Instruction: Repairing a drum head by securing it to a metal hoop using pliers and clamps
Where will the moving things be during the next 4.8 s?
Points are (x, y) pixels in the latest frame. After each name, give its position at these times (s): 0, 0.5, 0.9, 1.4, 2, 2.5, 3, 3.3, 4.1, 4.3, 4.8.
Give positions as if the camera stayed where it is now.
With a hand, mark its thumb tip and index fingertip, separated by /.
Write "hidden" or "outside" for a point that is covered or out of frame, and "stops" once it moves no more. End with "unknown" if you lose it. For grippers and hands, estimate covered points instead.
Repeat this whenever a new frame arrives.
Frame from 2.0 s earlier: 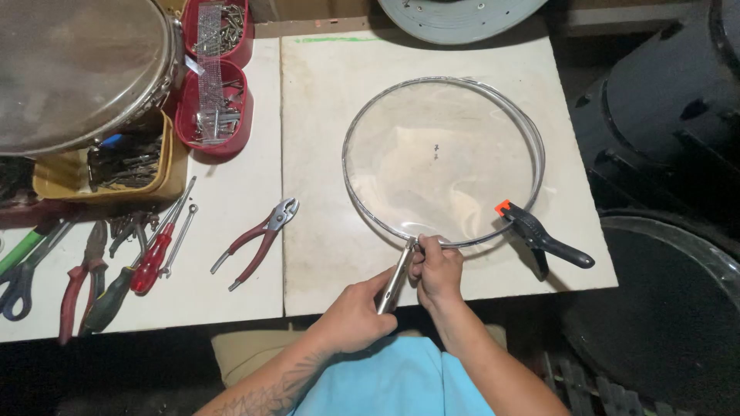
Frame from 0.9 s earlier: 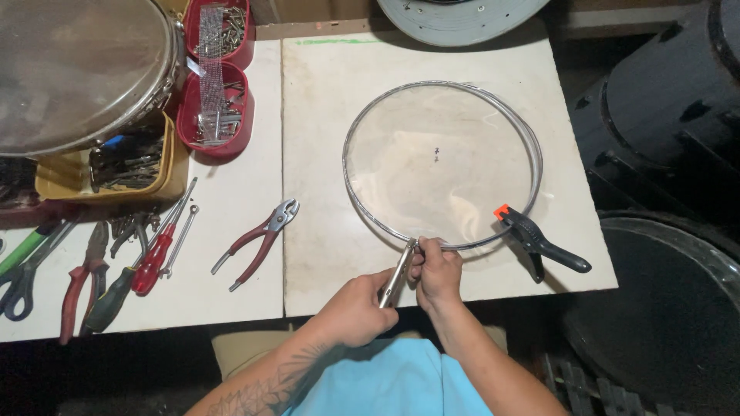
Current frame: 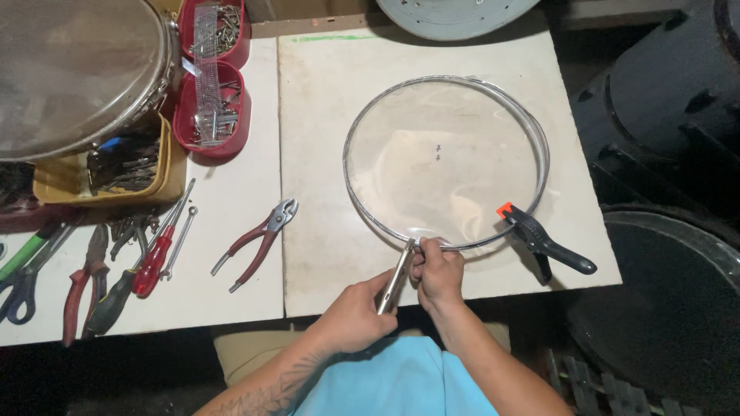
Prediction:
silver locking pliers: (395, 280) (393, 280) (394, 281) (393, 280) (393, 282) (391, 278) (399, 282) (406, 296) (357, 276) (340, 268) (337, 306)
left hand: (385, 318)/(412, 277) (384, 318)/(411, 272) (384, 317)/(412, 272) (380, 315)/(412, 278) (381, 312)/(406, 292) (400, 288)/(368, 301) (371, 256)/(347, 285) (273, 257)/(244, 229) (361, 298)/(369, 276) (340, 282)/(348, 267) (336, 327)/(361, 316)
right hand: (423, 238)/(421, 249) (422, 237)/(421, 248) (422, 237)/(419, 248) (422, 238)/(420, 250) (421, 237)/(418, 248) (366, 345)/(364, 327) (369, 342)/(370, 336) (372, 341)/(388, 354) (361, 328)/(378, 310) (422, 276)/(421, 263) (420, 250)/(434, 254)

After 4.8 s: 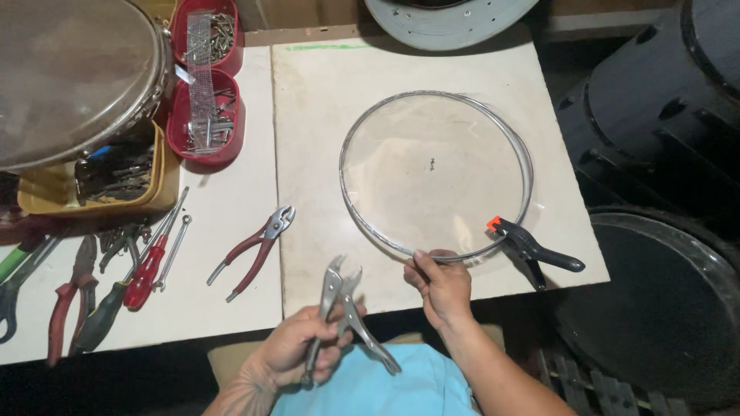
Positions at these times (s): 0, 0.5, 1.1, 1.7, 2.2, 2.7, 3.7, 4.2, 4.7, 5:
silver locking pliers: (339, 310) (344, 281) (392, 296) (393, 297) (395, 298) (394, 297) (394, 296) (394, 296) (390, 299) (396, 290)
left hand: (339, 331)/(363, 319) (324, 322)/(365, 276) (383, 343)/(407, 284) (385, 345)/(405, 278) (388, 342)/(411, 283) (385, 340)/(413, 284) (388, 341)/(411, 278) (385, 340)/(414, 284) (392, 325)/(395, 310) (405, 307)/(386, 315)
right hand: (418, 253)/(431, 257) (416, 246)/(428, 257) (417, 244)/(420, 255) (417, 244)/(421, 257) (416, 246)/(420, 256) (413, 252)/(412, 263) (414, 250)/(411, 261) (413, 250)/(410, 261) (417, 320)/(422, 295) (381, 345)/(359, 342)

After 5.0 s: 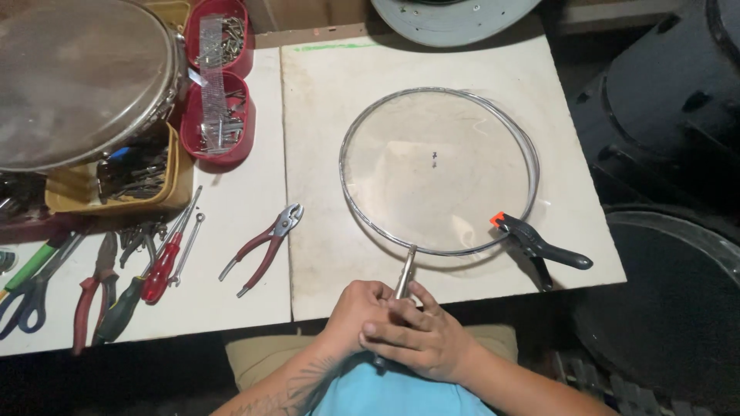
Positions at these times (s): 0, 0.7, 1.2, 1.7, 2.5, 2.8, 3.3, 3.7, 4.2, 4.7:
clear drum head with metal hoop: (436, 170) (429, 170) (424, 166) (424, 167) (422, 172) (423, 171) (420, 170) (421, 168) (421, 168) (417, 171)
silver locking pliers: (401, 289) (402, 283) (410, 276) (408, 278) (400, 282) (398, 279) (395, 277) (391, 274) stops
red-handled slip-joint pliers: (268, 240) (269, 241) (342, 257) (352, 252) (350, 254) (349, 253) (355, 255) (357, 258) (359, 258) (363, 268)
black spring clamp with orange tips: (534, 243) (532, 243) (538, 239) (537, 241) (532, 253) (532, 251) (529, 252) (527, 252) (524, 250) (521, 255)
left hand: (411, 305)/(392, 314) (271, 265)/(260, 242) (328, 290)/(353, 270) (341, 281)/(367, 265) (341, 286)/(366, 269) (338, 283)/(350, 287) (344, 285)/(362, 281) (344, 292)/(369, 273) (349, 290)/(353, 294) (351, 295)/(364, 294)
right hand: (385, 343)/(363, 339) (367, 320)/(380, 335) (373, 322)/(396, 340) (370, 326)/(395, 348) (363, 326)/(385, 347) (361, 321)/(381, 338) (356, 321)/(376, 338) (352, 314)/(370, 332) (349, 312)/(365, 326) (347, 321)/(368, 338)

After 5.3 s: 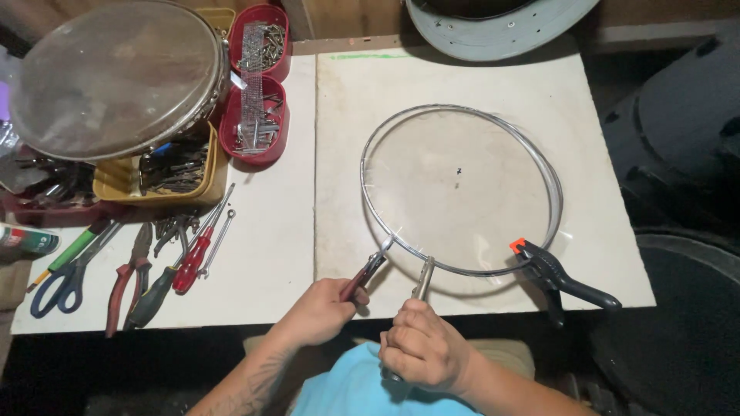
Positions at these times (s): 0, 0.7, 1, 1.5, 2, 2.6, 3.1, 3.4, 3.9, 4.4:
clear drum head with metal hoop: (458, 188) (463, 190) (462, 192) (461, 190) (463, 190) (461, 192) (462, 191) (471, 176) (460, 176) (450, 172)
silver locking pliers: (417, 298) (415, 302) (414, 302) (414, 302) (412, 300) (420, 304) (432, 310) (422, 285) (392, 283) (371, 288)
red-handled slip-joint pliers: (364, 274) (363, 271) (362, 272) (367, 276) (371, 278) (379, 288) (392, 288) (362, 264) (324, 249) (324, 249)
black spring clamp with orange tips: (556, 275) (558, 276) (555, 278) (554, 277) (553, 276) (561, 280) (569, 280) (564, 268) (534, 261) (519, 260)
left hand: (347, 307)/(367, 305) (344, 303)/(353, 307) (338, 303)/(337, 304) (346, 306)/(338, 302) (354, 308)/(339, 302) (356, 317)/(369, 314) (375, 313)/(384, 314) (344, 293)/(358, 271) (374, 271)/(371, 300) (369, 317)/(365, 288)
right hand: (382, 332)/(391, 349) (382, 346)/(392, 357) (380, 343)/(390, 357) (380, 340)/(390, 354) (379, 336)/(388, 350) (381, 350)/(388, 361) (391, 362)/(413, 383) (381, 321)/(398, 337) (367, 312)/(356, 309) (457, 270)/(440, 276)

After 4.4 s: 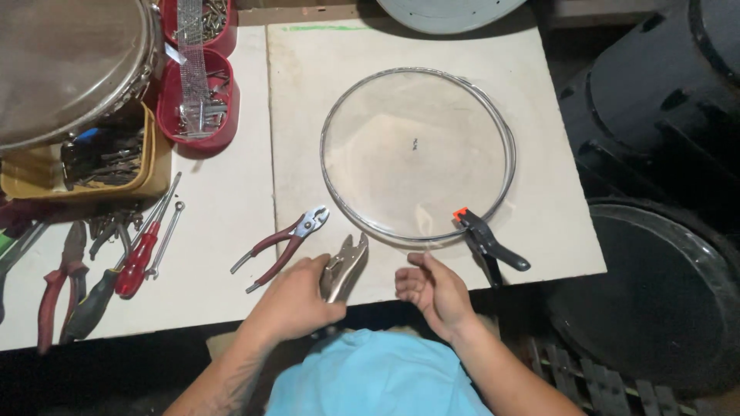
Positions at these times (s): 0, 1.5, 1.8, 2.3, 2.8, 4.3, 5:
clear drum head with metal hoop: (416, 154) (417, 153) (414, 155) (413, 157) (427, 163) (442, 162) (459, 169)
silver locking pliers: (340, 277) (355, 283) (351, 254) (336, 256) (336, 256) (351, 255) (345, 269)
black spring clamp with orange tips: (486, 240) (488, 238) (481, 242) (478, 247) (488, 260) (510, 260) (505, 271)
left hand: (339, 308)/(334, 278) (352, 324)/(338, 259) (365, 275)/(348, 243) (406, 240)/(407, 258) (405, 249)/(410, 260) (361, 290)/(346, 244) (337, 318)/(325, 253)
right hand: (426, 253)/(409, 260) (433, 233)/(407, 248) (422, 238)/(406, 252) (415, 244)/(404, 260) (429, 250)/(414, 263) (430, 250)/(445, 241) (427, 235)/(442, 244)

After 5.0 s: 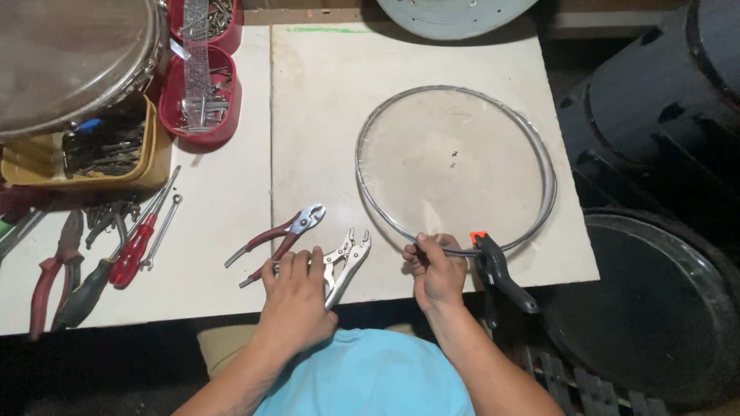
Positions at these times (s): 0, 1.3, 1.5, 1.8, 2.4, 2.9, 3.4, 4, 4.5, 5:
silver locking pliers: (338, 267) (395, 287) (394, 289) stops
left hand: (328, 315)/(318, 250) (374, 336)/(409, 283) (376, 339)/(410, 283) (378, 341)/(411, 286) (381, 338)/(411, 291) (380, 340)/(410, 289) (377, 341)/(407, 289) (379, 341)/(410, 290) (382, 340)/(411, 286) (378, 338)/(409, 293)
right hand: (420, 235)/(436, 245) (429, 228)/(437, 247) (429, 229)/(437, 248) (428, 231)/(435, 246) (424, 233)/(433, 250) (422, 252)/(418, 256) (424, 246)/(426, 258) stops

